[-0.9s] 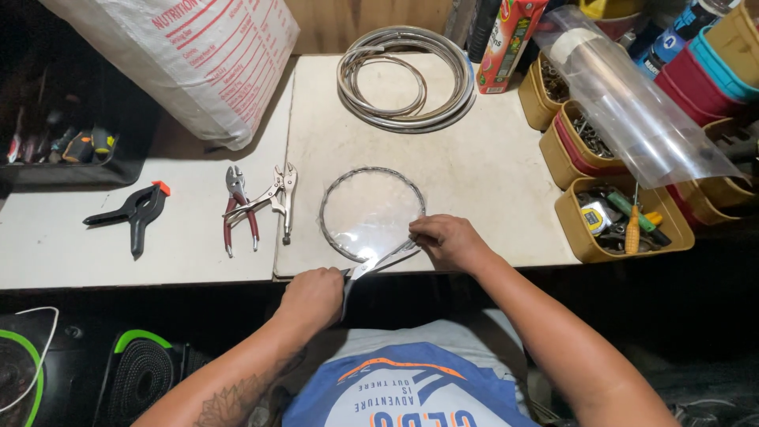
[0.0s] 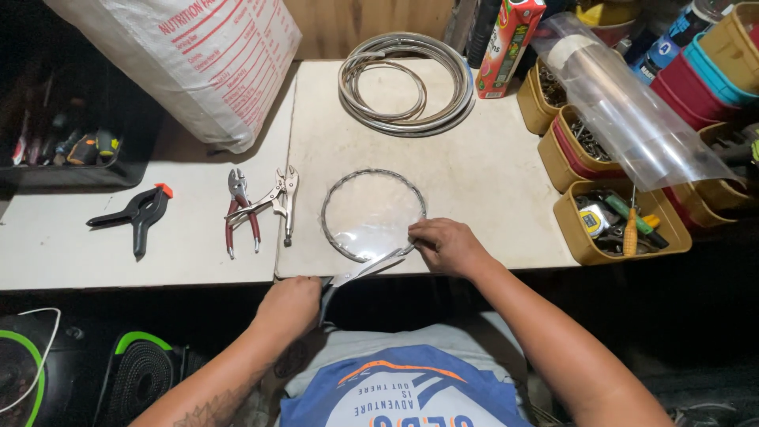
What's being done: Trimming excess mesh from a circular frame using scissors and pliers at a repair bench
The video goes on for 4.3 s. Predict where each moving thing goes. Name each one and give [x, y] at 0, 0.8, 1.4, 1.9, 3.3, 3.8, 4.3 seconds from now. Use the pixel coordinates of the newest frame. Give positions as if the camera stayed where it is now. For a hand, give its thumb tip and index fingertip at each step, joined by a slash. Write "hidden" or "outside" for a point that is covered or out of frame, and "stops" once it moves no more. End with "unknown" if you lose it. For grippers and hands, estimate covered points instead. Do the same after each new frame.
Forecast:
metal scissors with black handles: [344, 279] [345, 278] [350, 272] [321, 272] [332, 267] [330, 268] [326, 269]
left hand: [308, 297]/[309, 296] [308, 294]/[310, 297] [317, 290]/[317, 289] [283, 284]/[290, 281] [297, 282]/[295, 281] stops
right hand: [416, 244]/[408, 236] [411, 248]/[407, 240] [413, 247]/[409, 237] [408, 246]/[399, 231] [400, 238]/[404, 233] [399, 236]/[396, 227] [358, 250]/[362, 245]

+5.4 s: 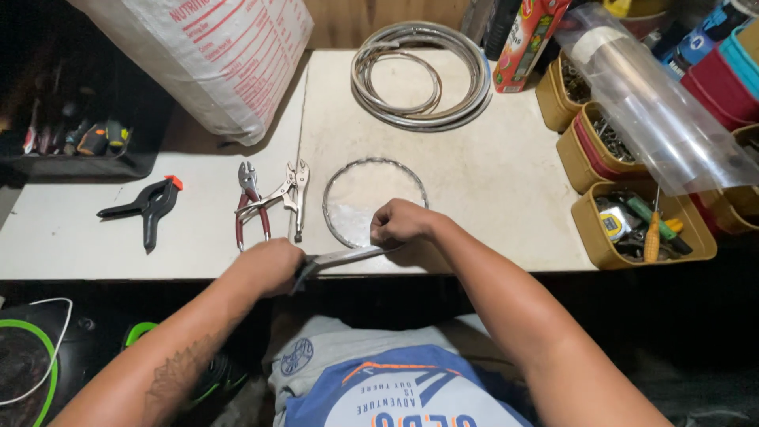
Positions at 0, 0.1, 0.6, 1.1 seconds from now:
metal scissors with black handles: [325, 260] [335, 260] [343, 257] [335, 260]
left hand: [286, 275]/[290, 273] [297, 274]/[300, 270] stops

